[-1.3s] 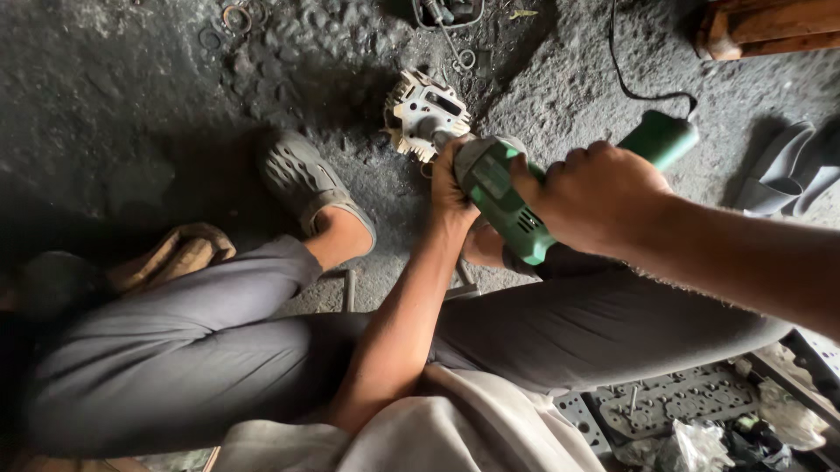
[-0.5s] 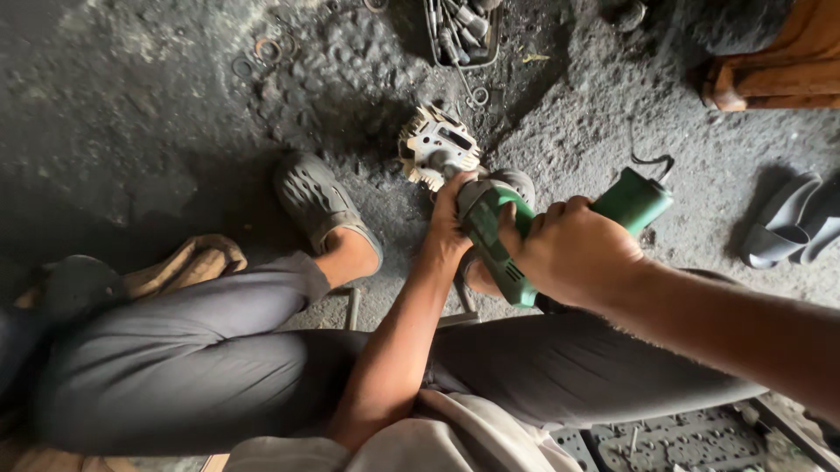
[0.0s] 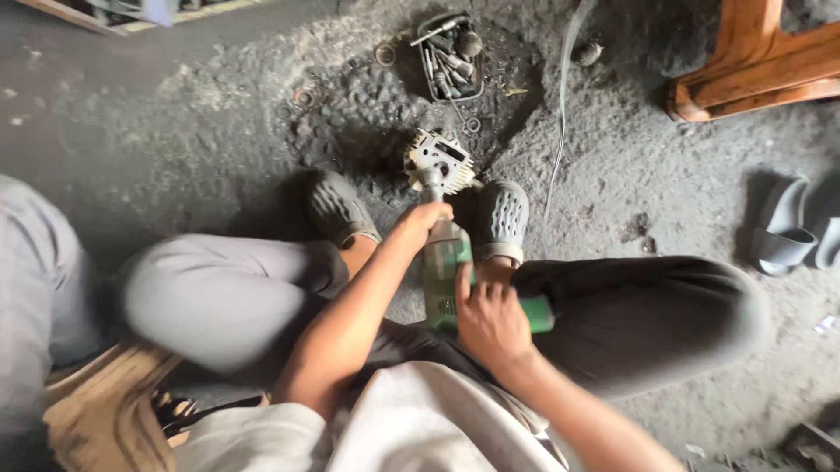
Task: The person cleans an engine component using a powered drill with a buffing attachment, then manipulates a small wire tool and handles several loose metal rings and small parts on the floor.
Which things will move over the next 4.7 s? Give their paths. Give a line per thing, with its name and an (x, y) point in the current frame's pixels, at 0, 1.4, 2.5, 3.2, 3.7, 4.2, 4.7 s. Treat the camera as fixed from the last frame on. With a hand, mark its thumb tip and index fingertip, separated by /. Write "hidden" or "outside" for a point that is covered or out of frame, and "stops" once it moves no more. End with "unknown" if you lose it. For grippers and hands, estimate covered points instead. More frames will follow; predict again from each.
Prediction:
green power drill with buffing attachment: (448, 269) (444, 261) (436, 270) (434, 254) stops
left hand: (449, 212)/(446, 214) (454, 209)/(448, 213) (441, 220)/(429, 221) (440, 197)/(436, 202) stops
right hand: (469, 299)/(469, 257) (457, 309)/(460, 253) (453, 309)/(453, 248) (453, 294)/(449, 243) stops

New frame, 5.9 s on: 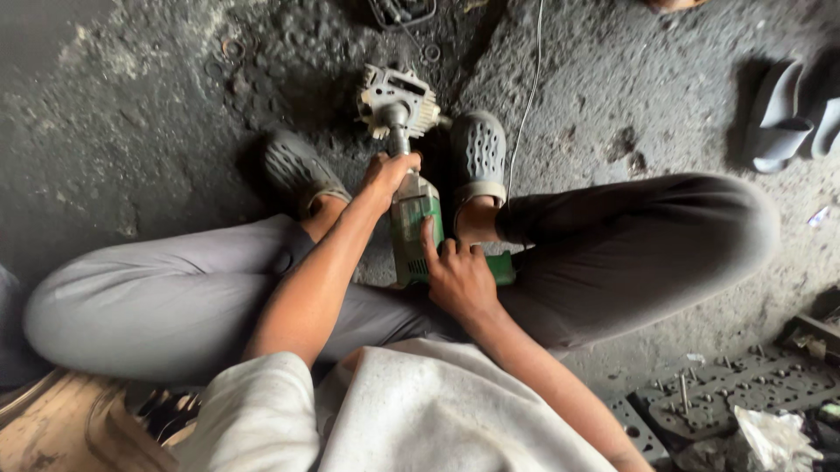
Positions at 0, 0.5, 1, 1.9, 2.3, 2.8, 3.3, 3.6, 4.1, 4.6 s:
green power drill with buffing attachment: (416, 224) (412, 221) (417, 225) (413, 212) (411, 212) (417, 214) (424, 197) (427, 193) (424, 192) (431, 193)
left hand: (415, 163)/(409, 167) (407, 159)/(404, 162) (413, 167)/(407, 172) (403, 145)/(399, 153) (402, 146)/(400, 151) (410, 150)/(407, 153) (419, 136)/(413, 139) (426, 129)/(420, 135) (424, 127)/(415, 129) (435, 129)/(430, 135)
right hand: (441, 267)/(430, 214) (440, 272)/(426, 216) (446, 278)/(430, 220) (444, 251)/(425, 203) (445, 258)/(426, 207) (452, 262)/(432, 208) (455, 244)/(441, 189) (452, 244)/(443, 186) stops

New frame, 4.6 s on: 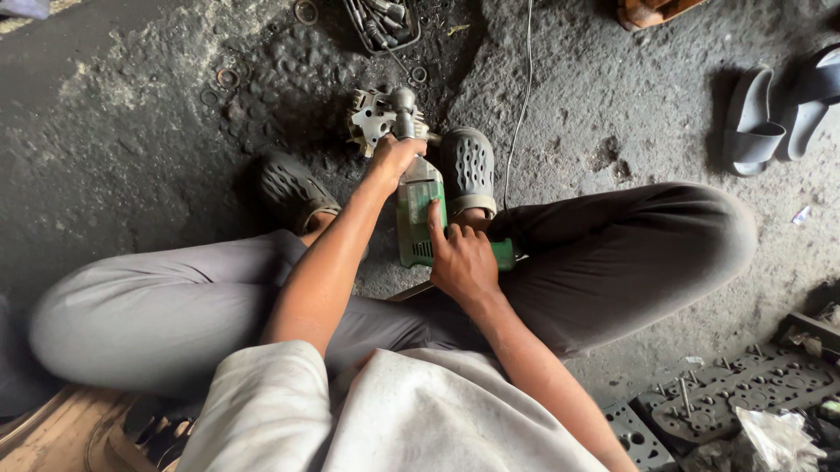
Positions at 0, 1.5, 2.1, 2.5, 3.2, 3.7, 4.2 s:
left hand: (422, 148)/(417, 154) (426, 158)/(418, 162) (429, 166)/(420, 171) (414, 155)/(407, 162) (422, 158)/(414, 161) (405, 146)/(397, 151) (397, 163)/(393, 166)
right hand: (444, 254)/(435, 199) (450, 259)/(441, 203) (448, 280)/(443, 209) (441, 260)/(429, 202) (444, 261)/(438, 201) (445, 256)/(433, 197) (442, 263)/(426, 207)

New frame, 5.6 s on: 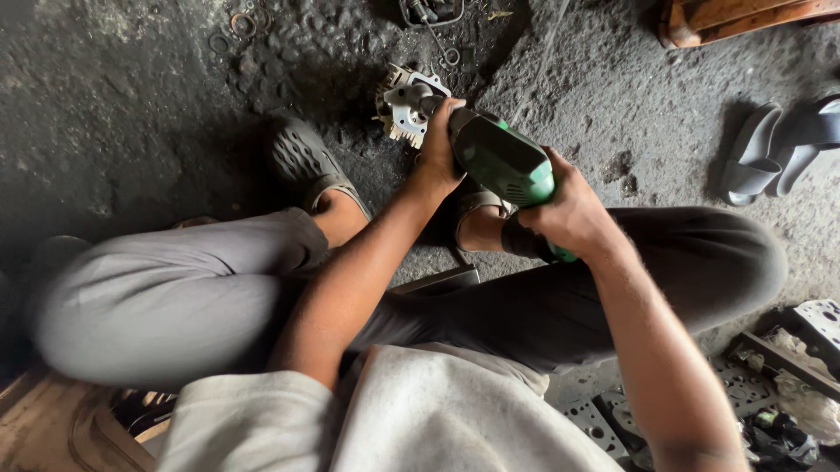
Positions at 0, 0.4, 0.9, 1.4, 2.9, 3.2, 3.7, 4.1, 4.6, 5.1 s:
green power drill with buffing attachment: (499, 155) (471, 133) (500, 167) (492, 192) (493, 169) (496, 167) (514, 181) (503, 190) (488, 181) (499, 193)
left hand: (457, 100)/(478, 113) (424, 87)/(446, 91) (448, 102)/(467, 112) (452, 127)/(463, 135) (463, 104)/(469, 120) (455, 100)/(462, 114) (491, 120)/(495, 131) (474, 126)/(480, 139) (456, 116)/(465, 130) (460, 131)/(469, 138)
right hand: (521, 217)/(520, 153) (514, 185)/(498, 120) (515, 228)/(524, 156) (501, 257)/(507, 197) (503, 231)/(518, 171) (507, 231)/(511, 177) (512, 244)/(531, 187) (511, 250)/(518, 197) (491, 239)/(512, 182) (509, 256)/(512, 209)

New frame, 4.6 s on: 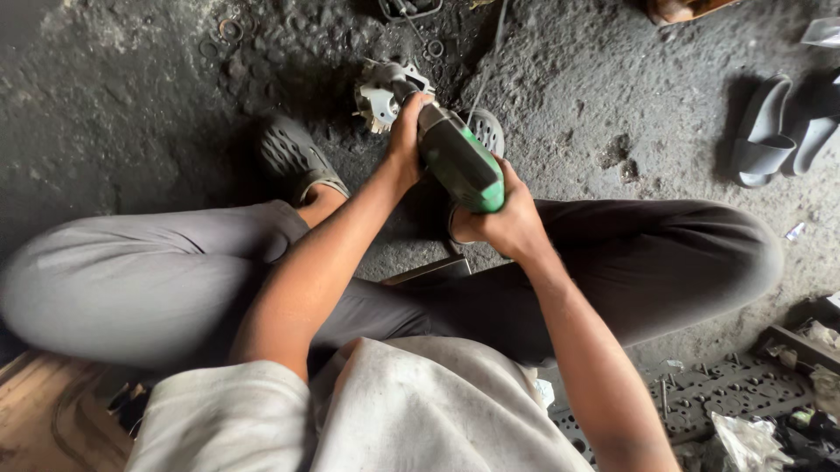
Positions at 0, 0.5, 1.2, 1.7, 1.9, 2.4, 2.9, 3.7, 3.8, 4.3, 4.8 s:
green power drill with buffing attachment: (459, 157) (473, 170) (433, 154) (414, 119) (457, 120) (461, 114) (434, 69) (440, 155) (448, 144) (406, 209) (403, 216)
left hand: (425, 96)/(438, 111) (433, 112)/(444, 120) (396, 105)/(421, 110) (382, 89)/(385, 97) (413, 94)/(415, 96) (411, 92)/(419, 91) (392, 83)/(400, 77) (418, 106)/(430, 116) (433, 139)/(421, 107) (397, 142)/(400, 152) (403, 151)/(403, 157)
right hand: (462, 212)/(481, 155) (481, 229)/(483, 182) (424, 218)/(455, 131) (444, 145)/(419, 93) (502, 140)/(455, 80) (497, 93)/(440, 104) (459, 7)/(409, 53) (469, 193)/(463, 120) (485, 178)/(470, 132) (408, 276)/(438, 203) (418, 275)/(435, 206)

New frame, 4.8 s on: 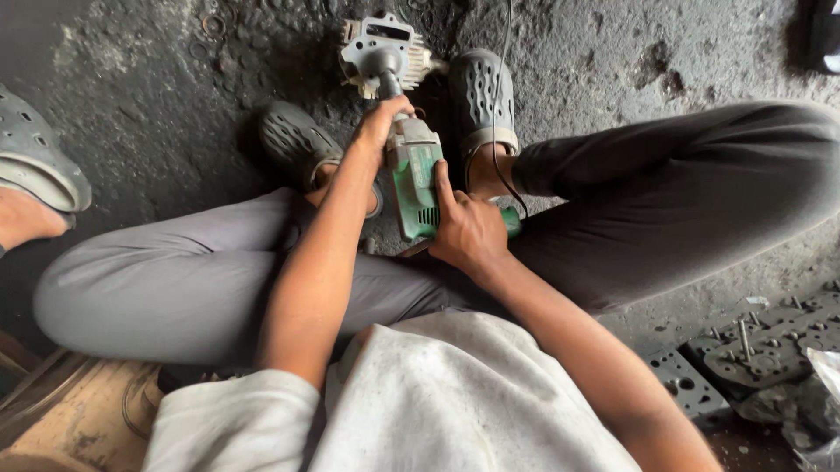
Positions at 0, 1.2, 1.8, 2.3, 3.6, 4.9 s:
green power drill with buffing attachment: (416, 173) (425, 151) (412, 140) (403, 146) (403, 163) (428, 118)
left hand: (408, 105)/(410, 112) (420, 79)/(422, 84) (402, 67)/(401, 66) (383, 74)/(386, 79) (377, 91)/(383, 98) (398, 57)/(424, 69)
right hand: (438, 232)/(443, 154) (447, 211)/(452, 135) (442, 201)/(440, 120) (439, 208)/(430, 126) (448, 213)/(427, 142) (464, 171)/(452, 76)

